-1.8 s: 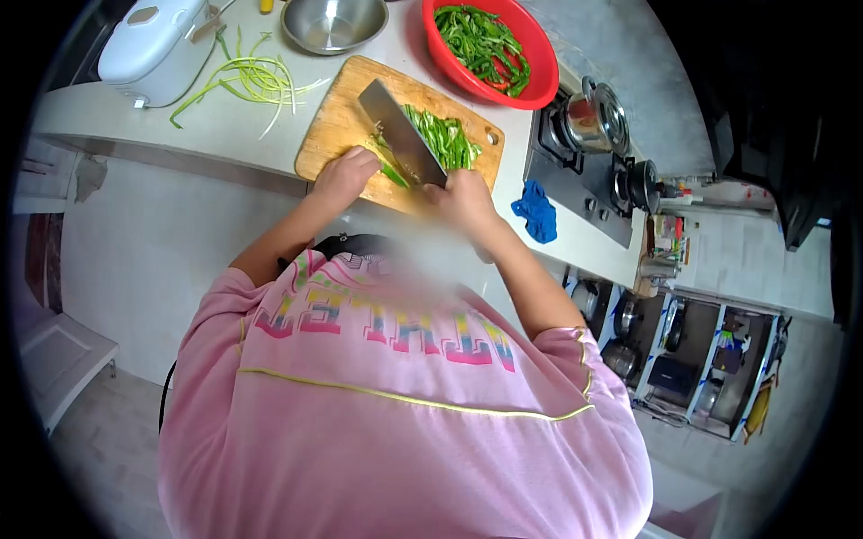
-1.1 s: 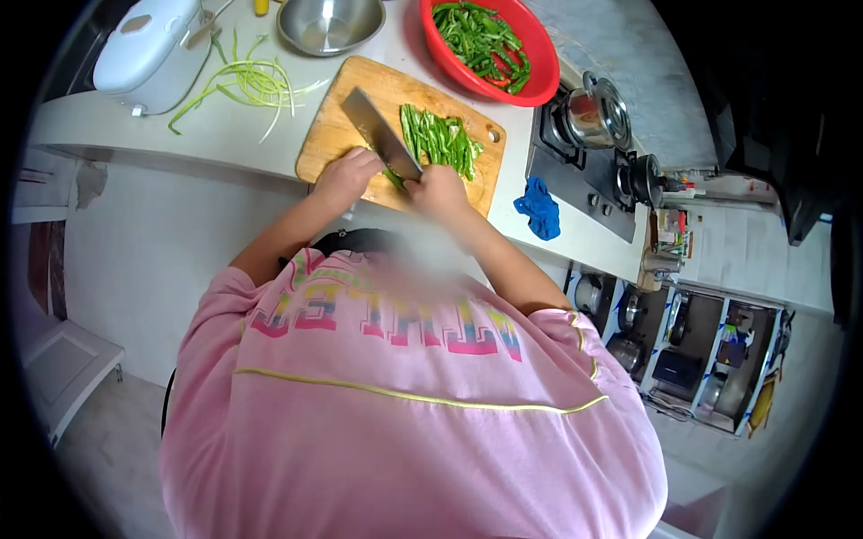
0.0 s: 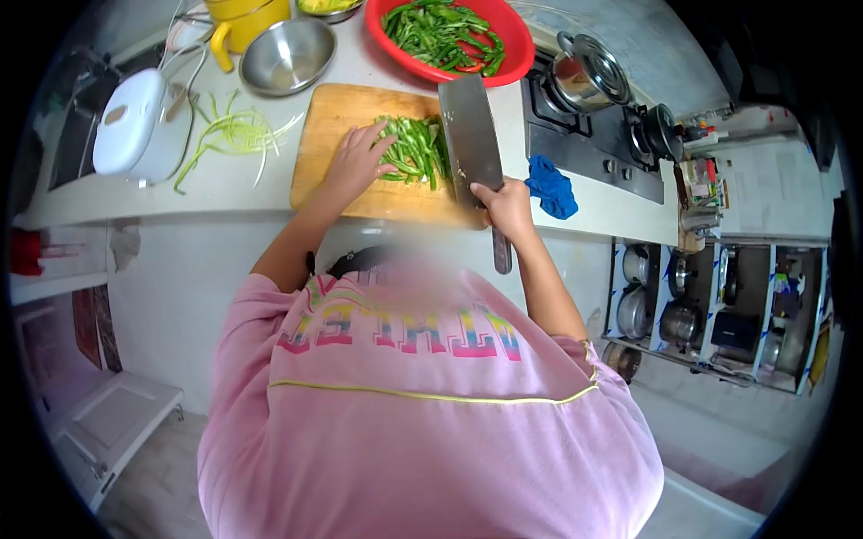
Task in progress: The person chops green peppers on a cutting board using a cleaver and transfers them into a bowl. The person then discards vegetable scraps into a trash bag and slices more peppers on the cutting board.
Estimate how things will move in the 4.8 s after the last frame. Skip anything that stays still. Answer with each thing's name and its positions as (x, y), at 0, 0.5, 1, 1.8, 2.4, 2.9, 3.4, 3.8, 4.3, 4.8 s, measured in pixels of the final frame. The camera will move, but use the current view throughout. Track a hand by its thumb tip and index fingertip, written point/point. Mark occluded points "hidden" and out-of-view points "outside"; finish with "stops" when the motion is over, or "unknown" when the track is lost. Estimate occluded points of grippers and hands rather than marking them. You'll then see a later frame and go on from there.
steel cleaver: (473, 146) (500, 176) (480, 160) (475, 128) (501, 38) (499, 162) (475, 169) (474, 169) (480, 167) (483, 169)
pile of sliced green peppers: (413, 150) (444, 147) (454, 142) (461, 99) (455, 34) hidden hidden hidden hidden hidden
single green pepper strip: hidden hidden hidden hidden (418, 121) (420, 138) (421, 156) (422, 169) (446, 0) hidden
left hand: (391, 167)/(394, 135) (386, 163)/(399, 125) (431, 147)/(397, 108) (461, 114)/(438, 68) (423, 49)/(403, 49) (392, 119)/(391, 111) (391, 136)/(392, 134) (413, 179)/(407, 170) (452, 12)/(437, 1) (362, 80)/(354, 68)
right hand: (474, 188)/(482, 200) (494, 199)/(494, 202) (474, 192)/(474, 194) (469, 165)/(464, 160) (511, 62)/(507, 63) (507, 191)/(502, 189) (481, 195)/(476, 194) (478, 195)/(472, 195) (485, 194)/(478, 193) (486, 197)/(487, 187)

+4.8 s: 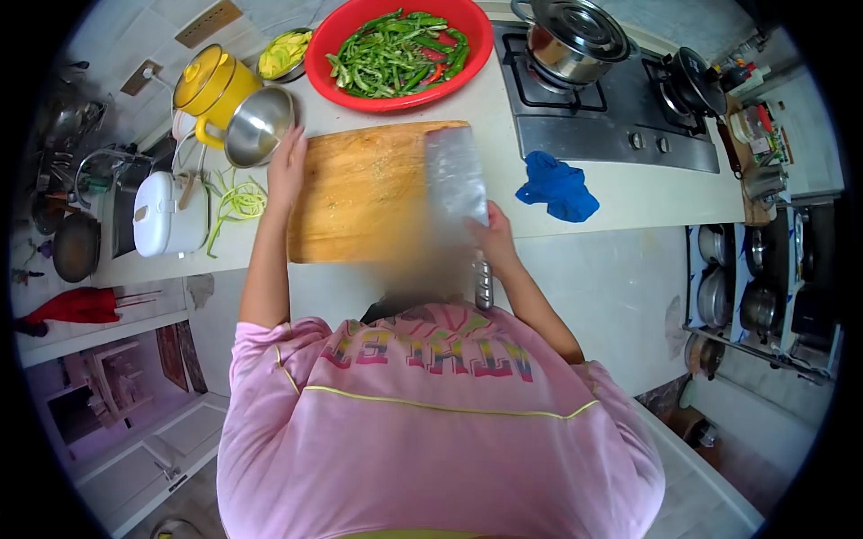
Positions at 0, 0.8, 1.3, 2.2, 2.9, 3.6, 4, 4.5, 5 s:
steel cleaver: (457, 189) (433, 226) (438, 178) (417, 171) (360, 180) (376, 180) (305, 320) (324, 452) (357, 447)
pepper seeds and scraps: (374, 178) (374, 178) (374, 178) (354, 180) hidden hidden hidden hidden hidden
left hand: (303, 140)/(300, 128) (349, 201)/(311, 176) (325, 174)/(296, 158) (369, 220)/(318, 180) (369, 166)/(337, 144) (373, 160)/(334, 148) (289, 302)/(256, 314) (317, 450)/(312, 463) (359, 451)/(364, 459)
right hand: (465, 219)/(468, 206) (427, 250)/(441, 244) (443, 194)/(450, 194) (431, 185)/(439, 185) (367, 200)/(375, 197) (392, 192)/(397, 195) (318, 319)/(325, 318) (329, 449)/(329, 445) (357, 445)/(360, 445)

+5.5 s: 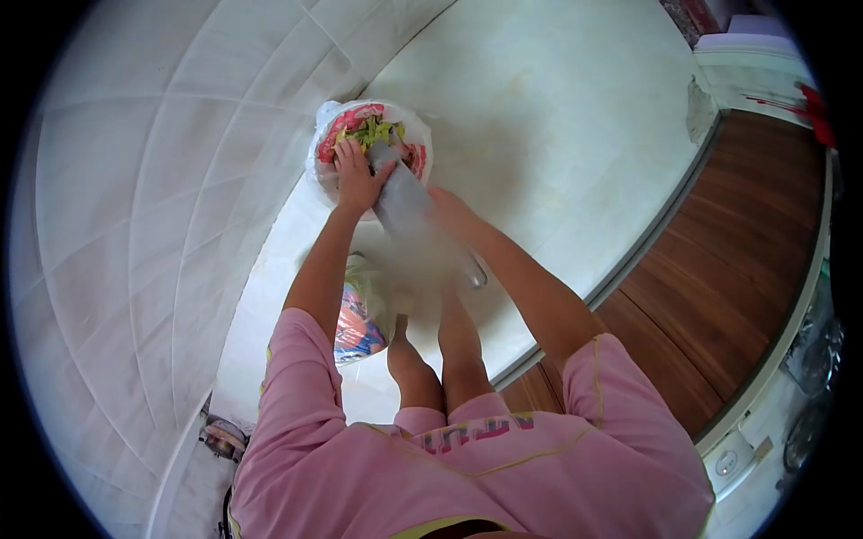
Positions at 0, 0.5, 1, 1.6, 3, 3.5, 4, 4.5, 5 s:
steel cleaver: (407, 209) (456, 244) (496, 272) (634, 479) (581, 533) (584, 533) outside outside outside
left hand: (392, 165)/(349, 137) (331, 116)/(334, 123) (364, 132)/(354, 125) (595, 294)/(609, 244) (594, 535)/(613, 527) (599, 533)/(617, 524) (605, 527)/(612, 518) (610, 536)/(622, 528) (588, 534)/(611, 525)
right hand: (422, 214)/(421, 204) (482, 279)/(479, 262) (506, 313)/(506, 298) (591, 511)/(599, 496) outside/(570, 535) outside/(573, 537) outside outside outside

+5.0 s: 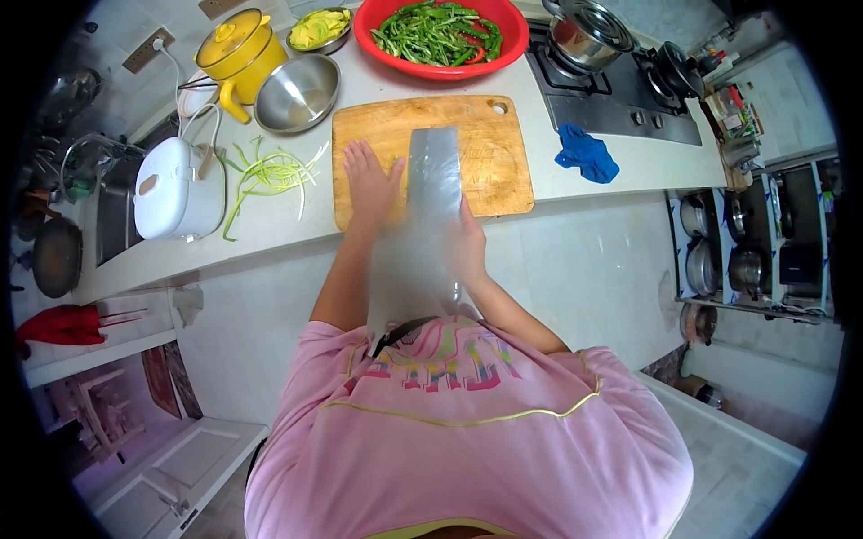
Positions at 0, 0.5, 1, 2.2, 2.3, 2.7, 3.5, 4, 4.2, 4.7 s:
steel cleaver: (434, 195) (397, 180) (393, 183) (375, 450) (369, 451) (370, 452) (364, 415) (360, 303) (426, 176) (409, 114)
left hand: (402, 160)/(361, 142) (404, 158)/(371, 136) (393, 158)/(345, 148) (378, 446)/(377, 456) (376, 443)/(375, 454) (371, 459)/(375, 461) (372, 450)/(357, 456) (286, 343)/(263, 334) (357, 253)/(316, 237) (389, 198)/(338, 193)
right hand: (450, 221)/(464, 193) (407, 218)/(414, 186) (416, 219)/(418, 187) (376, 447)/(376, 445) (374, 447)/(374, 446) (372, 442)/(364, 441) (375, 415)/(366, 401) (400, 325)/(390, 304) (461, 198)/(454, 168) (440, 120)/(429, 100)

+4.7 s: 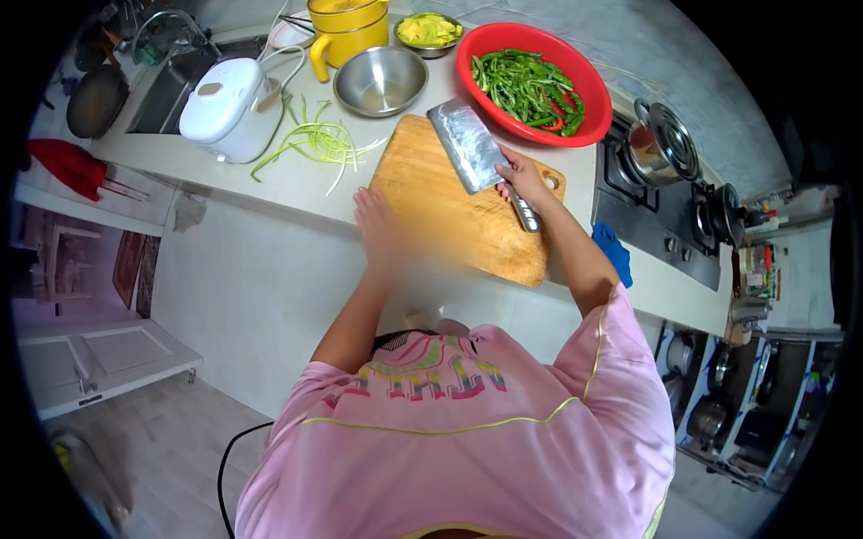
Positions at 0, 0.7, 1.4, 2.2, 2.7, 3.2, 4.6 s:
steel cleaver: (471, 150) (501, 206) (453, 197) (454, 188) (478, 214) (509, 235) (477, 267)
left hand: (416, 217)/(374, 189) (400, 143)/(399, 122) (415, 156)/(401, 134) (458, 165)/(432, 132) (431, 166)/(425, 145) (334, 148)/(348, 136) (436, 141)/(443, 130)
right hand: (495, 169)/(494, 146) (512, 237)/(519, 216) (460, 228)/(481, 207) (461, 220)/(472, 198) (485, 250)/(496, 225) (502, 279)/(525, 257) (449, 304)/(481, 294)

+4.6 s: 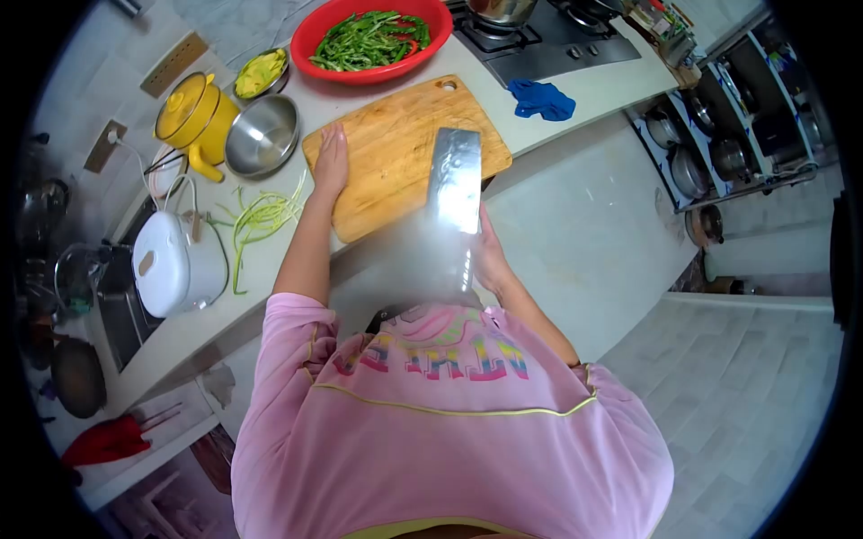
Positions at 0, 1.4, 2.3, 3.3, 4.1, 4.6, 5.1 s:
steel cleaver: (456, 189) (465, 189) (395, 179) (337, 334) (454, 448) (450, 469) (439, 463)
left hand: (341, 134)/(337, 125) (408, 206)/(377, 151) (378, 162)/(353, 142) (327, 334)/(298, 360) (451, 465)/(457, 468) (444, 460)/(454, 471) (450, 482)/(453, 476)
right hand: (463, 233)/(478, 205) (475, 233)/(491, 207) (411, 218)/(424, 183) (387, 335)/(358, 316) (458, 446)/(452, 446) (453, 463)/(441, 460) (443, 461)/(431, 454)

